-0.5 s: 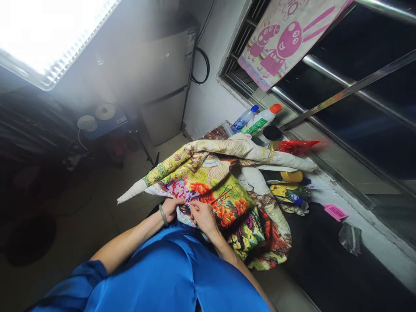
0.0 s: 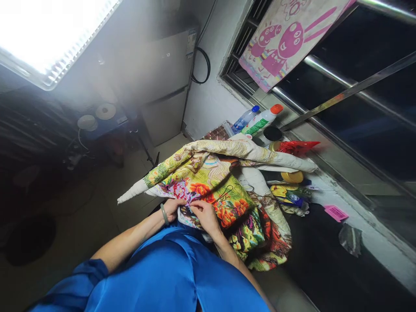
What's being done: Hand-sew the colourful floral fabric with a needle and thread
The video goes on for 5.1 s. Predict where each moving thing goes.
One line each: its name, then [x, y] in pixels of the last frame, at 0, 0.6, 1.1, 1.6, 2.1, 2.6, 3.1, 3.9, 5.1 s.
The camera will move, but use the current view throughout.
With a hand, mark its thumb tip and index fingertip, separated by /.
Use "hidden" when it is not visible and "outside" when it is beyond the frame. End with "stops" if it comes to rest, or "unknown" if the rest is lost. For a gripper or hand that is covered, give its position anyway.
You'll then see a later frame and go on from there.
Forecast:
sewing needle with dark thread: [188, 205] [188, 203] [186, 199] [334, 178] [190, 199] [217, 177] [190, 204] stops
right hand: [190, 206]/[187, 208] [190, 203]/[188, 207] [189, 203]/[183, 201] [347, 158]/[349, 161] [189, 195]/[191, 203] [212, 184]/[208, 182] [190, 205]/[187, 211] [190, 205]/[186, 207] [192, 205]/[186, 204]

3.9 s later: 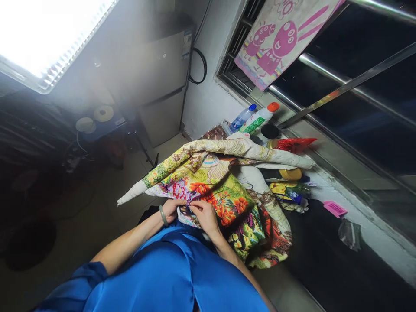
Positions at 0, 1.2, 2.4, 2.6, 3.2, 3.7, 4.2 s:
sewing needle with dark thread: [188, 205] [188, 203] [199, 192] [201, 190] [208, 183] [189, 205] [188, 204]

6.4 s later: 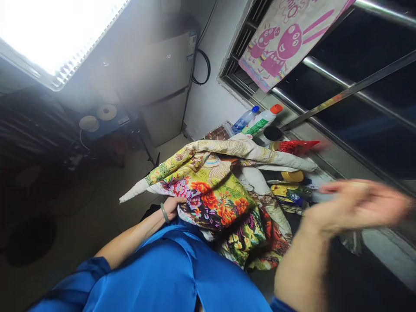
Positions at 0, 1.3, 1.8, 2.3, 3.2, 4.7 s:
sewing needle with dark thread: [320, 190] [190, 202] [189, 202] [187, 204] [186, 204] hidden
right hand: [308, 172]/[300, 181] [192, 202]/[188, 206] [190, 202]/[185, 205] stops

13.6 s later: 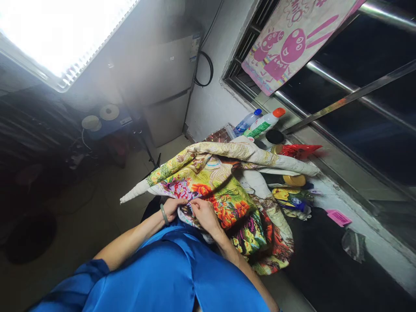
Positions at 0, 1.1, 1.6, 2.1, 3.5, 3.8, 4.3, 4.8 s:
sewing needle with dark thread: [189, 203] [189, 200] [196, 198] [206, 195] [189, 203] stops

